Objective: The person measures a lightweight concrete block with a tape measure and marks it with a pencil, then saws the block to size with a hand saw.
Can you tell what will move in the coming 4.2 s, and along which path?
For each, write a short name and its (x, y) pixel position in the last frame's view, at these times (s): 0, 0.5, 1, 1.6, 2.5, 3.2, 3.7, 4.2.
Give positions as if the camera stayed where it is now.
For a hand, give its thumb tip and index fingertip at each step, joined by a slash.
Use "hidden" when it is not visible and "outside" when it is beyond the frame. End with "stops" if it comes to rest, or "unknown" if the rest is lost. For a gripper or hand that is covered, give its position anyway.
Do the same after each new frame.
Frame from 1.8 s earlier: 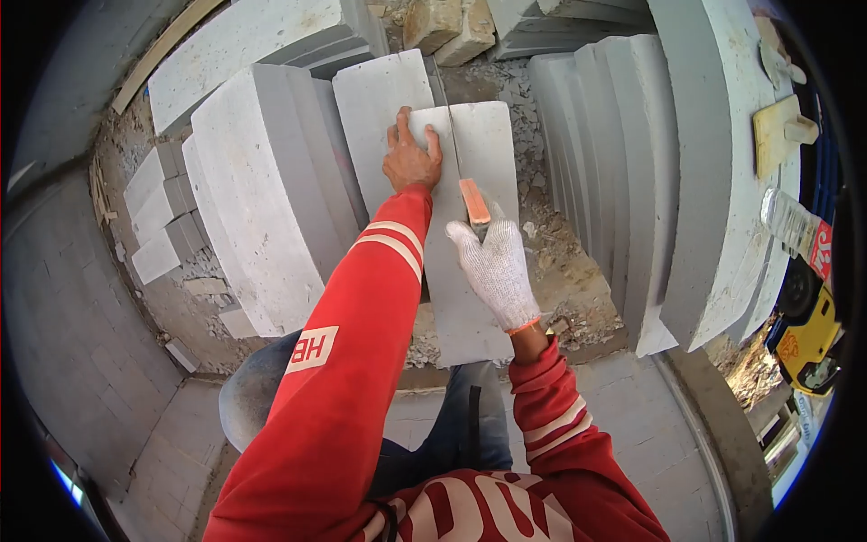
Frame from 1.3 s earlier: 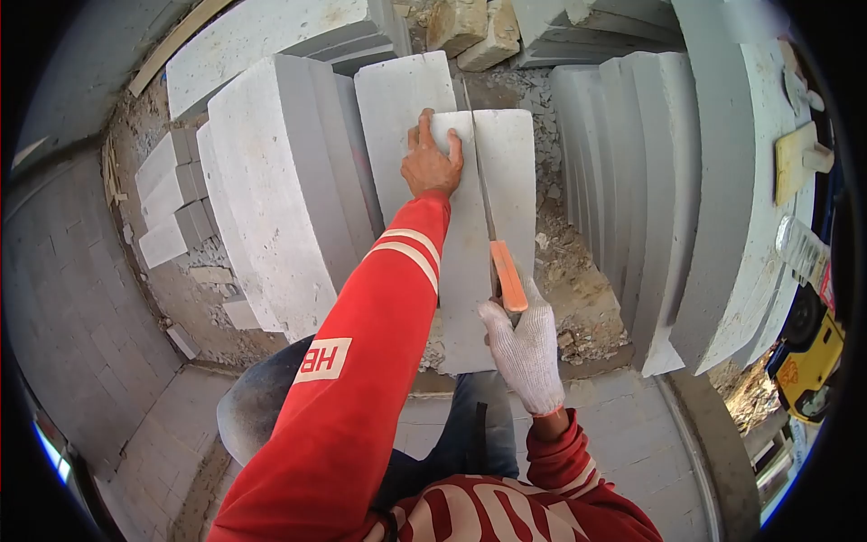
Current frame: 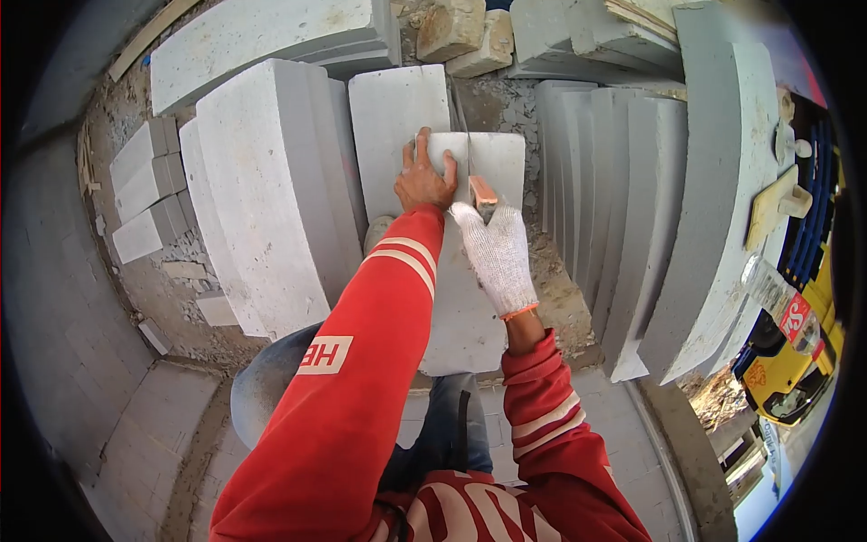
hand saw with orange handle: (477, 183) (485, 255) (481, 237) (481, 255) (481, 237) (491, 304) (488, 274) (487, 288)
right hand: (457, 212)/(473, 219) (472, 301)/(488, 281) (466, 294)/(486, 266) (464, 316)/(482, 292) (463, 297)/(480, 274) (478, 350)/(495, 319) (476, 315)/(486, 304) (471, 337)/(499, 298)

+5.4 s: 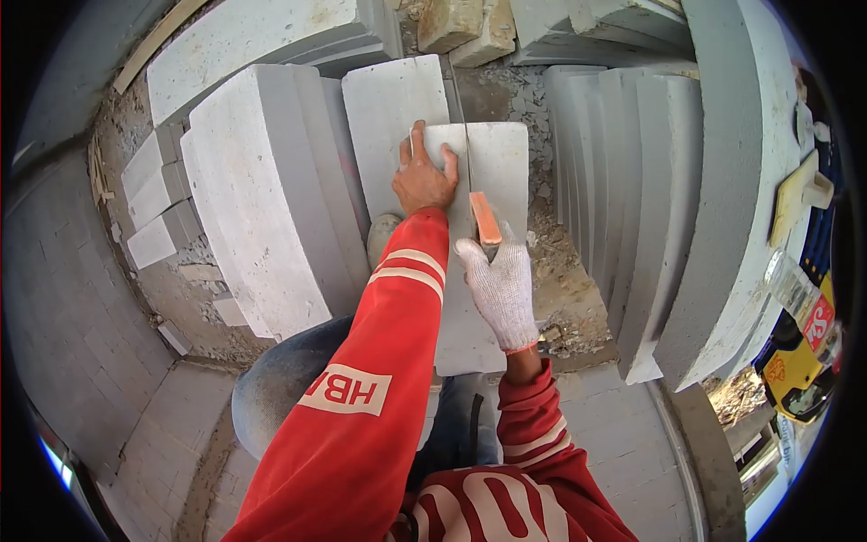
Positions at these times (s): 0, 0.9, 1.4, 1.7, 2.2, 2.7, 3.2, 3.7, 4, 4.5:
hand saw with orange handle: (478, 199) (489, 305) (486, 287) (490, 323) (481, 258) (482, 219) (489, 261) (482, 223) (489, 269) (488, 300)
right hand: (464, 254)/(482, 231) (477, 352)/(491, 323) (468, 337)/(491, 306) (469, 370)/(493, 336) (459, 326)/(491, 287) (462, 276)/(488, 246) (476, 299)/(484, 294) (467, 268)/(484, 248) (473, 307)/(487, 285) (466, 350)/(495, 307)

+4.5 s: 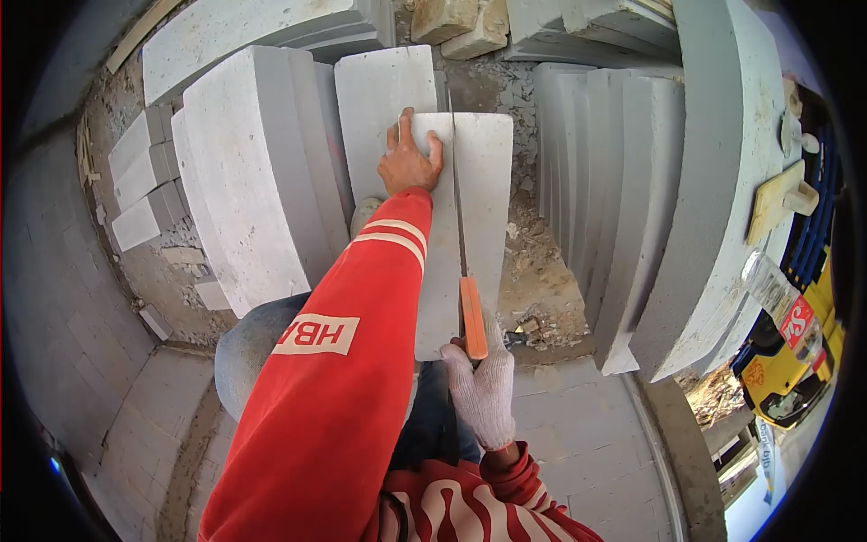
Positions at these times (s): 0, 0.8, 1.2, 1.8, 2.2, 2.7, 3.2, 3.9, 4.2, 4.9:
hand saw with orange handle: (467, 282) (465, 222) (455, 183) (459, 233) (461, 227) (464, 262) (454, 162) (459, 202) (456, 184) (455, 162)
right hand: (445, 330)/(474, 290) (449, 280)/(462, 268) (433, 222)/(459, 197) (438, 284)/(464, 252) (444, 280)/(463, 257) (447, 303)/(466, 274) (444, 177)/(448, 199) (469, 215)/(473, 221) (448, 213)/(461, 231) (445, 189)/(451, 216)

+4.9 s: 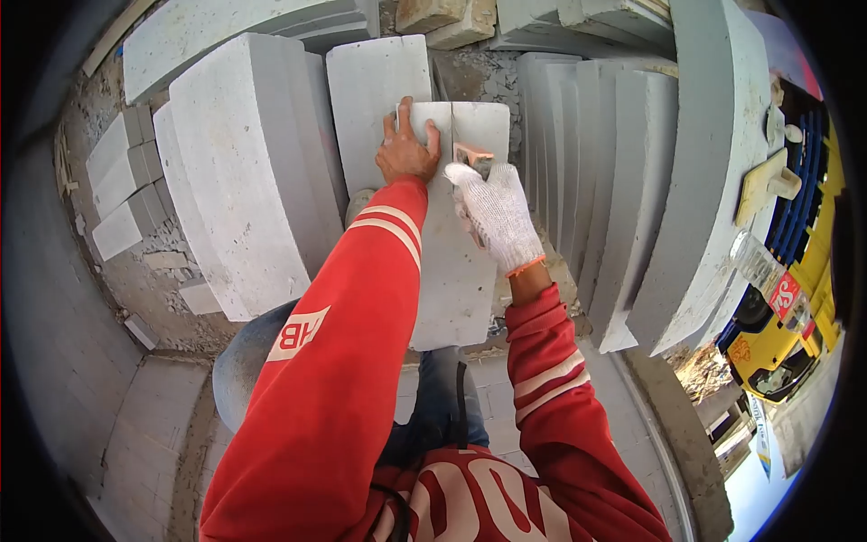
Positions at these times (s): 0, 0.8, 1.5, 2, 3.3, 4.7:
hand saw with orange handle: (463, 150) (468, 196) (477, 205) (468, 182) (460, 216) (464, 243)
left hand: (428, 117)/(404, 92) (430, 130)/(406, 104) (427, 130)/(405, 104) (428, 121)/(405, 96) (428, 123)/(405, 97) (422, 172)/(388, 140)
right hand: (455, 177)/(460, 204) (455, 235)/(466, 238) (465, 245)/(477, 233) (448, 230)/(467, 223) (441, 266)/(462, 234) (451, 297)/(462, 279)

